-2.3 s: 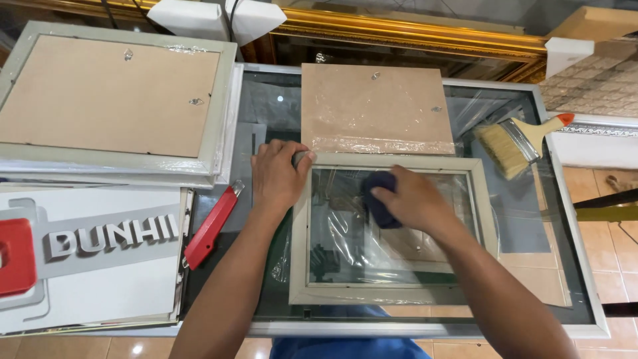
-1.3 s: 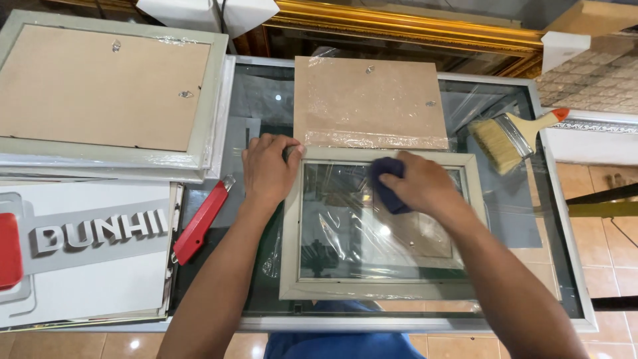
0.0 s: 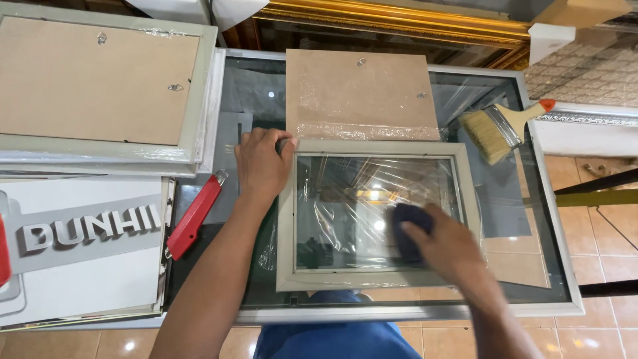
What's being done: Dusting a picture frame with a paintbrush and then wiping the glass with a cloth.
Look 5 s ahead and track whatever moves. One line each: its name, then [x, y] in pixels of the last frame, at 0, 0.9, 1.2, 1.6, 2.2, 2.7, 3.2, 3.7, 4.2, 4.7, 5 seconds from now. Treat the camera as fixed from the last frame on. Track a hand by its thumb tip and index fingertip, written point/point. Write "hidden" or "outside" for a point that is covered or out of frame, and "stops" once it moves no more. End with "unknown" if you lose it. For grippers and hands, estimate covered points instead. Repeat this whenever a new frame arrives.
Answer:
dark blue cloth: [411, 231] [450, 207] [307, 184] [461, 202] [312, 200] [312, 165] [457, 177] [339, 205] [465, 222] [320, 221] [467, 229]
right hand: [405, 227]/[419, 223] [449, 200]/[463, 199] [304, 183]/[319, 172] [456, 194]/[472, 197] [323, 203]/[313, 189] [314, 166]/[324, 154] [456, 168]/[469, 164] [339, 200]/[354, 191] [465, 216]/[480, 217] [320, 224]/[336, 211] [462, 224]/[480, 222]

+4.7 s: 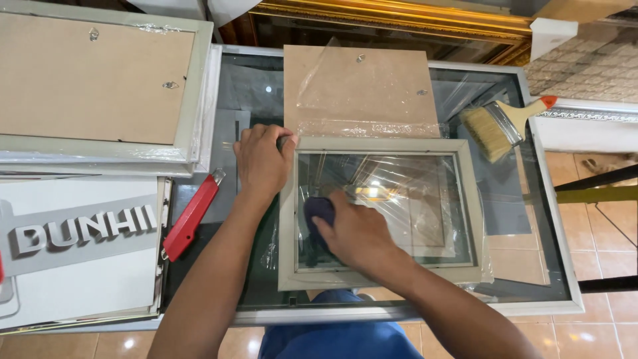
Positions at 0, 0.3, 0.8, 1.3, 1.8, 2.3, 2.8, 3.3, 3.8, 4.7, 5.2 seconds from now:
dark blue cloth: [320, 219] [468, 229] [317, 196] [377, 184] [447, 179] [303, 155] [332, 171] [356, 186] [371, 205] [443, 174] [342, 231]
right hand: [319, 223]/[336, 210] [463, 224]/[482, 222] [316, 193]/[332, 182] [374, 179]/[392, 174] [441, 174]/[457, 169] [314, 161]/[310, 147] [339, 177]/[336, 161] [362, 191]/[358, 175] [385, 211]/[370, 190] [450, 184]/[443, 161] [348, 243]/[352, 221]

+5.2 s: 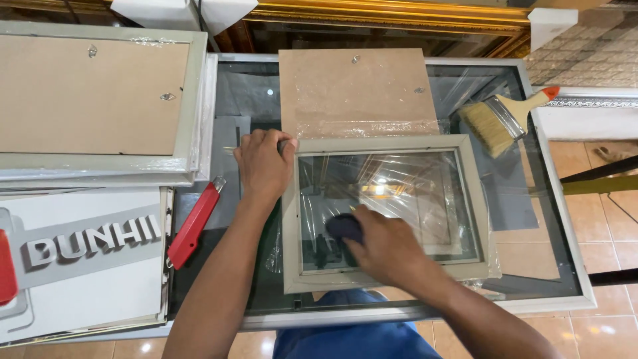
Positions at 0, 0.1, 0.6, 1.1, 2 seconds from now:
dark blue cloth: [345, 233] [305, 231] [432, 212] [431, 201] [439, 174]
right hand: [351, 245]/[355, 223] [310, 240]/[316, 221] [426, 210]/[445, 208] [428, 197]/[446, 194] [437, 170]/[453, 159]

